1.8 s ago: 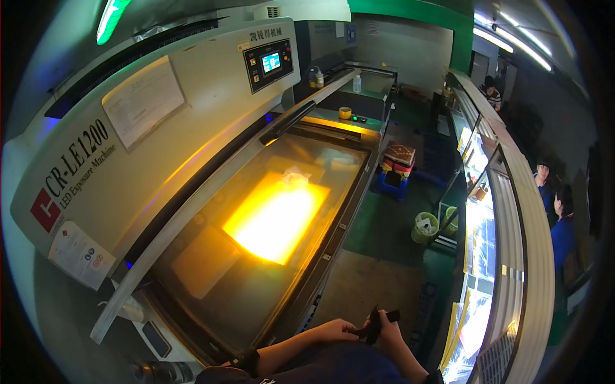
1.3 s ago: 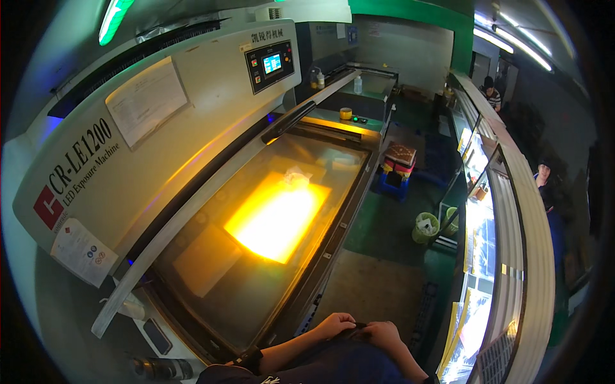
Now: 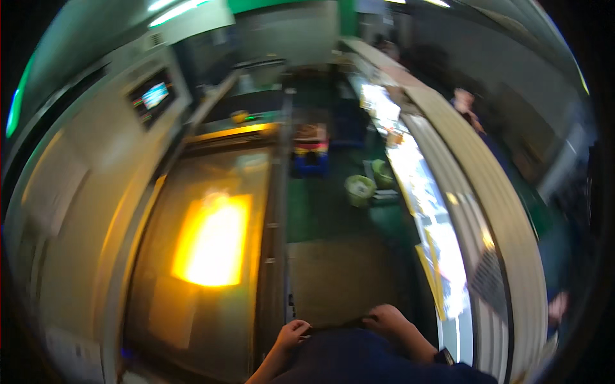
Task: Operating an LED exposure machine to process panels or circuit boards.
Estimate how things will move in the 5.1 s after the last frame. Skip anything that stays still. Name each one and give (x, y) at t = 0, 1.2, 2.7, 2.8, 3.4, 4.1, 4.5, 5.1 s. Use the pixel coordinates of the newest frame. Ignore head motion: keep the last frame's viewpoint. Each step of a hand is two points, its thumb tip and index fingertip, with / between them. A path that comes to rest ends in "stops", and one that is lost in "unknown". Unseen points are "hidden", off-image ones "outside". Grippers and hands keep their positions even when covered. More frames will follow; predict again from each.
grey circuit panel with printed traces: hidden hidden (305, 227) (253, 254) (202, 298) (182, 292) stops
lower exposure frame with clear lid and black handle: (139, 206) (139, 206) (139, 206) (139, 206) (139, 206) (206, 260) stops
left hand: (307, 325)/(309, 325) (269, 306)/(272, 296) (296, 276)/(289, 265) (260, 296)/(253, 288) (235, 310)/(217, 306) (287, 267)/(286, 260) (240, 283)/(221, 284) (241, 291)/(220, 293)
right hand: (364, 323)/(366, 320) (372, 302)/(369, 300) (399, 274)/(398, 248) (374, 277)/(364, 252) (225, 186)/(212, 156) (303, 244)/(301, 239) (308, 251)/(306, 245) (299, 228)/(296, 228)

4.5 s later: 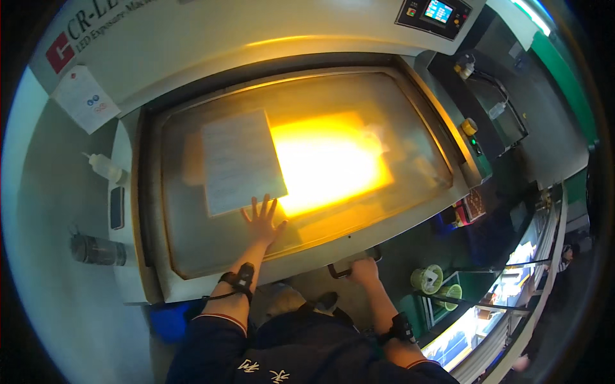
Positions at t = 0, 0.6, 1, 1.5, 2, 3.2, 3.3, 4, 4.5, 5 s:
long yellow squeegee: hidden hidden hidden (413, 288) (330, 255) (251, 106) (247, 116) (275, 246) (317, 225) (237, 145)
left hand: (286, 221)/(274, 199) (276, 227)/(263, 204) unknown
right hand: (349, 277)/(356, 272) (373, 257)/(372, 251) (373, 254)/(371, 246) (410, 325)/(409, 318) (379, 251)/(367, 240) (284, 113)/(269, 104) (284, 123)/(268, 113) (465, 160)/(482, 156) (376, 212)/(366, 194) (282, 144)/(268, 134)

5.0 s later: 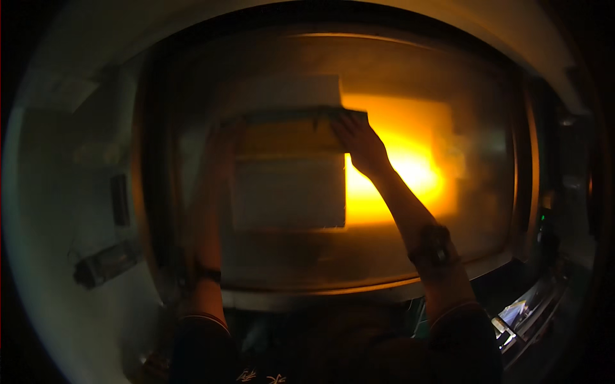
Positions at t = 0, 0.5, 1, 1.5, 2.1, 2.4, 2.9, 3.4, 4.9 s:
grey circuit panel with dotted rows: hidden hidden hidden hidden (281, 52) (281, 52) (281, 52) (281, 52) outside
long yellow squeegee: (291, 132) (325, 54) (311, 229) (362, 240) (363, 242) (363, 242) hidden hidden hidden
upper exposure frame with clear lid and black handle: hidden hidden hidden (355, 39) (355, 39) (368, 147) (396, 338) outside hidden
left hand: (236, 146)/(243, 125) (262, 66)/(271, 52) (257, 230)/(269, 216) (317, 252)/(331, 234) (355, 223)/(362, 216) (338, 244)/(361, 251) (370, 346)/(385, 359) outside (329, 344)/(348, 337)
right hand: (356, 144)/(340, 124) (374, 66)/(358, 49) (360, 229)/(352, 210) (405, 296)/(420, 278) (393, 330)/(401, 319) (417, 317)/(422, 304) (413, 293)/(412, 279) (373, 276)/(371, 257) outside

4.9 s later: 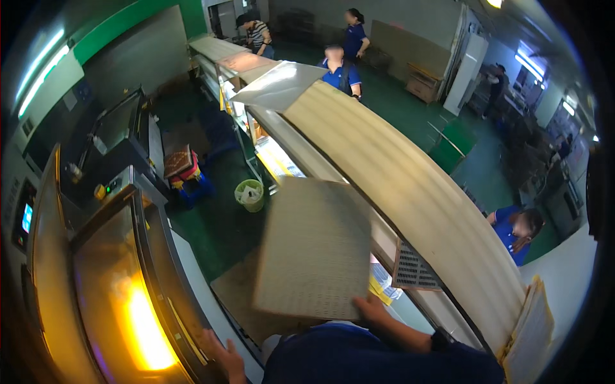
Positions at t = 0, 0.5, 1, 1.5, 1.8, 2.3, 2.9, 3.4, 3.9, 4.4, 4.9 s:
grey circuit panel with dotted rows: (315, 250) (389, 276) (390, 280) (391, 281) (395, 261) (394, 249) hidden hidden hidden hidden hidden
glossy grey circuit panel: (281, 86) (281, 86) (281, 86) (280, 99) (296, 109) (308, 165) (143, 265) (114, 315) (110, 319) stops
upper exposure frame with clear lid and black handle: (46, 264) (46, 264) (46, 264) (46, 264) (46, 264) (46, 264) (46, 264) (46, 264) (44, 295) (124, 323) (137, 332)
left hand: (229, 340)/(208, 332) (263, 227)/(250, 206) (251, 124)/(250, 101) (244, 134)/(252, 122) (253, 150)/(252, 140) (252, 232)/(247, 206) (162, 299)/(162, 296) (133, 359)/(131, 371) unknown
right hand: (350, 300)/(348, 299) (395, 295)/(391, 293) (399, 294)/(396, 294) (401, 302)/(394, 304) (377, 274)/(374, 272) (330, 247)/(327, 232) (203, 249)/(206, 256) (155, 293)/(144, 289) (151, 307)/(139, 307) (197, 259)/(186, 265) (186, 231)/(182, 232)

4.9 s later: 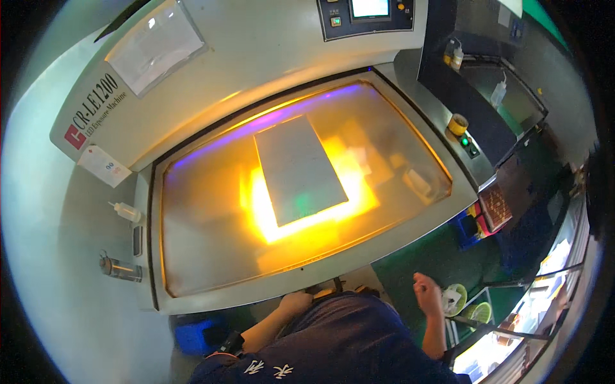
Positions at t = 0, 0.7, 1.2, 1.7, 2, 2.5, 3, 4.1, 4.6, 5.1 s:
long yellow squeegee: hidden hidden hidden (343, 285) (404, 318) (461, 271) (353, 242) (298, 113) (318, 200) (295, 159)
left hand: (313, 300)/(309, 297) (282, 279)/(274, 260) (284, 279)/(275, 260) (288, 275)/(278, 257) (289, 274)/(280, 256) (291, 270)/(283, 252) (267, 261)/(264, 248) (269, 125)/(276, 115) (288, 231)/(292, 203) (261, 177)/(268, 164)
right hand: (418, 287)/(418, 279) (359, 278)/(356, 269) (330, 263)/(331, 254) (356, 299)/(358, 290) (398, 350)/(401, 348) (447, 314)/(451, 310) (404, 235)/(390, 223) (332, 103)/(316, 98) (366, 190)/(350, 182) (336, 153)/(318, 146)

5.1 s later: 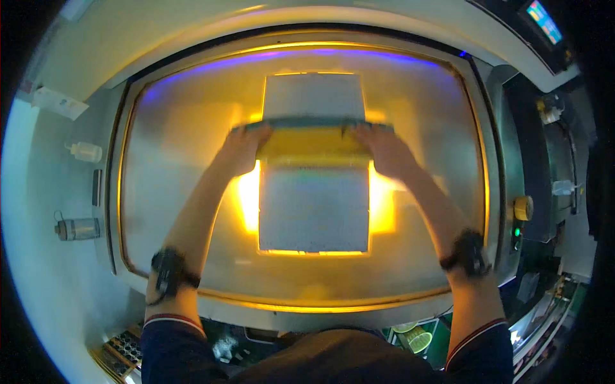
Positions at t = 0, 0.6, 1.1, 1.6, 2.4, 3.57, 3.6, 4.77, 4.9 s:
long yellow squeegee: (312, 142) (309, 91) (314, 289) (323, 280) (324, 291) (304, 79) (300, 90) (309, 253) (318, 244)
left hand: (253, 152)/(269, 133) (269, 99)/(283, 77) (256, 304)/(276, 279) (263, 298)/(279, 275) (266, 314)/(280, 289) (260, 305)/(249, 285) (259, 304)/(248, 284) (244, 292)/(235, 273) (246, 280)/(239, 259)
right hand: (375, 157)/(355, 135) (369, 101)/(358, 82) (362, 308)/(351, 286) (494, 246)/(514, 235) (426, 282)/(431, 257) (361, 87)/(347, 73) (355, 99)/(343, 86) (345, 250)/(337, 237) (342, 248)/(337, 235)

